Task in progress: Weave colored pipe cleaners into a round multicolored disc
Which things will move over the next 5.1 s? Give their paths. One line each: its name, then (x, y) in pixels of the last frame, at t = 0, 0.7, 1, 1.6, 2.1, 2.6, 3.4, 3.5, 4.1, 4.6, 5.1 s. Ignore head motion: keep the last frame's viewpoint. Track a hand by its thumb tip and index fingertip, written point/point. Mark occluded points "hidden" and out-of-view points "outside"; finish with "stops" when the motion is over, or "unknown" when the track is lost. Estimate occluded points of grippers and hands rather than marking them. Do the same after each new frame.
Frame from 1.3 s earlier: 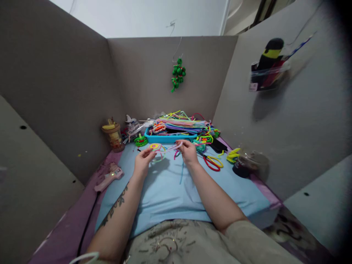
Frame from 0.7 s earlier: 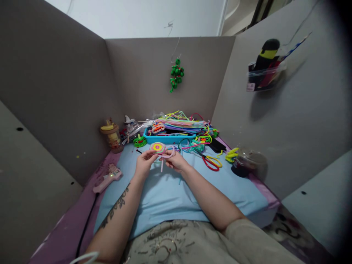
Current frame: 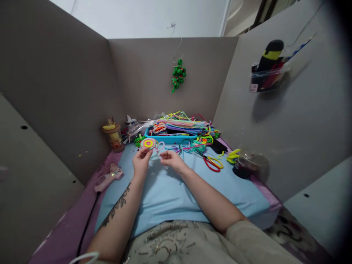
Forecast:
multicolored woven pipe cleaner disc: (149, 144) (155, 147) (159, 149) (159, 149) (159, 149) (156, 148) (159, 147) (159, 147) (159, 147) (161, 149) (162, 151)
left hand: (153, 151)/(149, 148) (155, 153)/(152, 149) (160, 155)/(157, 151) stops
right hand: (160, 163)/(159, 155) (162, 156)/(162, 152) (165, 153)/(165, 153) (166, 152)/(166, 152) (166, 153)/(165, 155) (164, 154)/(164, 150) (166, 150)/(167, 155) (166, 150)/(168, 156) (166, 151)/(167, 156) (173, 148)/(173, 149) (165, 156)/(166, 153)

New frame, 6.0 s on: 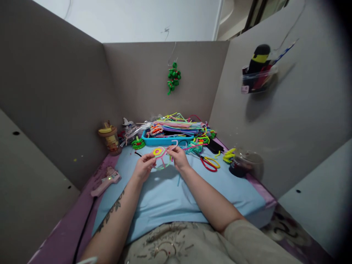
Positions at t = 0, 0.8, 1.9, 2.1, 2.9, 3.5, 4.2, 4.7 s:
right hand: (168, 151)/(169, 150) (165, 152)/(168, 152) (164, 154)/(167, 153) (169, 152)/(172, 146) (169, 150)/(168, 149) (168, 150)/(169, 150) (162, 156)/(163, 157) (165, 152)/(166, 155)

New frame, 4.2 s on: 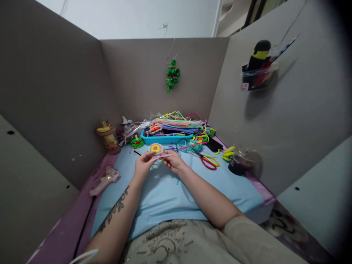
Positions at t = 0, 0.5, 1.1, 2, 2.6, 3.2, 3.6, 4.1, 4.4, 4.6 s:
multicolored woven pipe cleaner disc: (156, 149) (160, 147) (165, 143) (153, 148) stops
left hand: (158, 158)/(156, 153) (157, 158)/(157, 159) (148, 158)/(148, 160) (154, 156)/(154, 152) stops
right hand: (161, 154)/(162, 156) (164, 151)/(166, 153) (171, 147)/(171, 148) (161, 156)/(158, 153) (162, 153)/(162, 154) (161, 152)/(161, 153) (159, 154)/(160, 153) (158, 155)/(159, 156) (159, 156)/(160, 157) (159, 155)/(161, 158)

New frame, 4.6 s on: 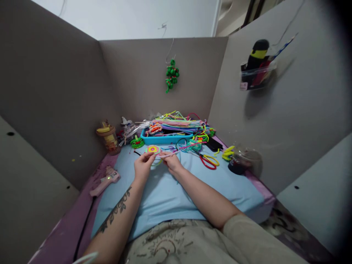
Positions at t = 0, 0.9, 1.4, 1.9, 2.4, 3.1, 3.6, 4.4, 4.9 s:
right hand: (159, 155)/(161, 158) (159, 156)/(160, 152) (161, 152)/(163, 153) (161, 153)/(162, 155) (165, 151)/(166, 148) (166, 149)/(168, 151) (162, 152)/(166, 154) (163, 155)/(166, 155) (162, 154)/(163, 152)

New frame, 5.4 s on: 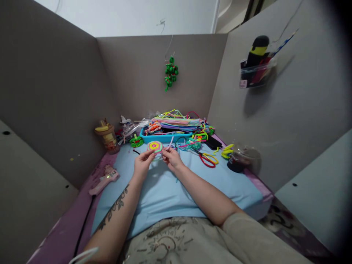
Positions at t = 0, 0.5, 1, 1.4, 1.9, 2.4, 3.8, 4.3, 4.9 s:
multicolored woven pipe cleaner disc: (155, 147) (154, 148) (152, 147) (150, 146) (151, 147) (153, 147) (147, 145) (153, 146) (154, 148)
right hand: (162, 150)/(165, 151) (162, 150)/(165, 151) (167, 148)/(168, 144) (172, 146)/(169, 145) (166, 147)/(167, 146) (160, 156)/(161, 154) (164, 151)/(160, 153) (158, 152)/(162, 151) (160, 153)/(162, 155)

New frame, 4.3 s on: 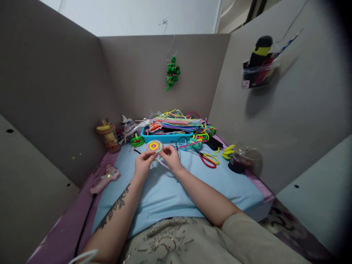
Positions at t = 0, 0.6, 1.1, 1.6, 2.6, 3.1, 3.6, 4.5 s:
right hand: (159, 152)/(163, 150) (161, 153)/(163, 155) (161, 152)/(162, 150) (167, 146)/(168, 149) (165, 148)/(168, 151) (167, 147)/(170, 149) (167, 147)/(170, 150) (163, 152)/(165, 152)

